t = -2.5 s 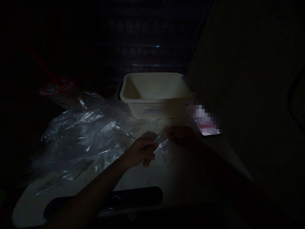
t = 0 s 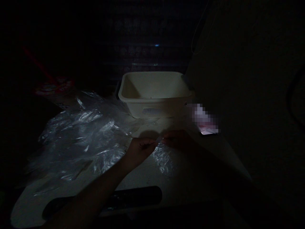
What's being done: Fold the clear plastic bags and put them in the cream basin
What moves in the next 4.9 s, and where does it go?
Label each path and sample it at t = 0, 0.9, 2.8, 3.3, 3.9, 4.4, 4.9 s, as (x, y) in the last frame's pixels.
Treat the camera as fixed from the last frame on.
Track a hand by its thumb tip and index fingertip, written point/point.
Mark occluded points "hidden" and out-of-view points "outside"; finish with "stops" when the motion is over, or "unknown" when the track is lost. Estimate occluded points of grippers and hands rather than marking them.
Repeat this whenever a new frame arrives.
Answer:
clear plastic bag: (163, 156) (156, 147) (156, 143) (157, 137) stops
left hand: (157, 144)/(159, 149) (147, 134)/(147, 136) (154, 137)/(154, 137) (155, 139)/(156, 141) (157, 139)/(158, 140) (154, 138)/(156, 140) (151, 137)/(152, 140)
right hand: (162, 141)/(161, 144) (165, 141)/(165, 144) (163, 136)/(160, 126) (165, 131)/(164, 131) (161, 140)/(168, 149) (161, 140)/(165, 146) (163, 137)/(169, 146)

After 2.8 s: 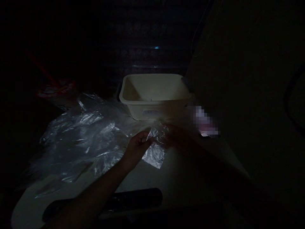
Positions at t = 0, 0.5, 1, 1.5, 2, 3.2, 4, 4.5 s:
clear plastic bag: (156, 144) (157, 139) (159, 139) (158, 140) (159, 138) (160, 138) (161, 148) (160, 144)
right hand: (164, 138)/(160, 128) (166, 133)/(164, 133) (161, 141)/(168, 151) (162, 142)/(165, 148) (163, 139)/(169, 148) (166, 138)/(170, 141) (165, 140)/(163, 141) (166, 136)/(164, 138)

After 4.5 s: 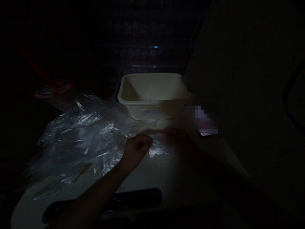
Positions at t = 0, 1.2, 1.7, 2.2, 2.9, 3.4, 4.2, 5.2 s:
clear plastic bag: (159, 144) (156, 144) (159, 144) (163, 142) (164, 144) (163, 149) (162, 150) (155, 149)
left hand: (150, 142)/(153, 143) (157, 148)/(155, 134) (158, 150)/(157, 135) (160, 151)/(160, 135) (161, 151)/(158, 129) (158, 143)/(157, 150) (160, 144)/(159, 152) (149, 137)/(151, 140)
right hand: (165, 136)/(163, 137) (157, 156)/(155, 137) (159, 152)/(157, 134) (167, 139)/(165, 130) (167, 141)/(165, 139) (163, 141)/(161, 142) (160, 140)/(160, 144) (161, 142)/(162, 147)

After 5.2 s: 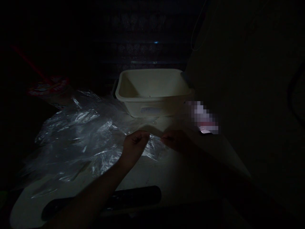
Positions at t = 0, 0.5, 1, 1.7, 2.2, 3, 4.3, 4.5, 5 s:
clear plastic bag: (154, 147) (154, 144) (157, 145) (159, 151) (154, 144) (159, 149) (161, 139) (162, 146) (162, 146)
left hand: (148, 135)/(150, 138) (149, 134)/(150, 136) (154, 139)/(155, 138) (158, 144)/(157, 137) (153, 137)/(153, 137) (157, 142)/(156, 145) (155, 138)/(156, 143) (158, 143)/(158, 149) (156, 142)/(156, 146)
right hand: (161, 140)/(162, 145) (164, 138)/(165, 142) (164, 137)/(163, 138) (161, 140)/(160, 141) (159, 144)/(159, 144) (161, 137)/(159, 137) (167, 131)/(166, 135) (163, 136)/(162, 138) (164, 133)/(163, 137)

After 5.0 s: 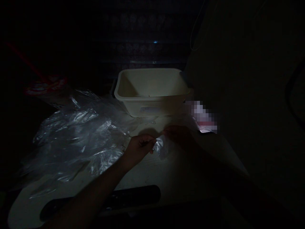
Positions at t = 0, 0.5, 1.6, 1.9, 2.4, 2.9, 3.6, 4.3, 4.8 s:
clear plastic bag: (161, 146) (162, 143) (160, 144) (159, 144) (159, 144) (159, 143) (158, 140) stops
left hand: (155, 142)/(156, 146) (154, 139)/(154, 145) (153, 138)/(151, 141) (152, 137)/(151, 139) (152, 137)/(151, 139) (154, 138)/(148, 147) (152, 136)/(149, 146) (152, 137)/(152, 146) (152, 136)/(152, 145)
right hand: (163, 132)/(162, 136) (166, 129)/(165, 134) (164, 133)/(162, 136) (164, 133)/(161, 135) (163, 134)/(162, 136) (164, 133)/(165, 137) (164, 134)/(171, 141) stops

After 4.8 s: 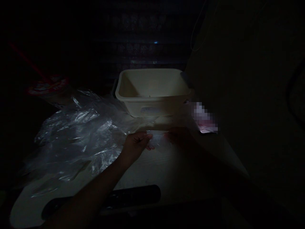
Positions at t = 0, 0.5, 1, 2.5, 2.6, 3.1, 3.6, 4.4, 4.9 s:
clear plastic bag: (158, 139) (158, 139) (157, 139) (155, 134) stops
right hand: (165, 134)/(171, 141) (163, 135)/(170, 141) (165, 135)/(168, 144) (164, 138)/(167, 144) (163, 138)/(167, 144) (162, 137)/(166, 144) (163, 138)/(167, 146) (163, 139)/(168, 147) (162, 139)/(167, 144)

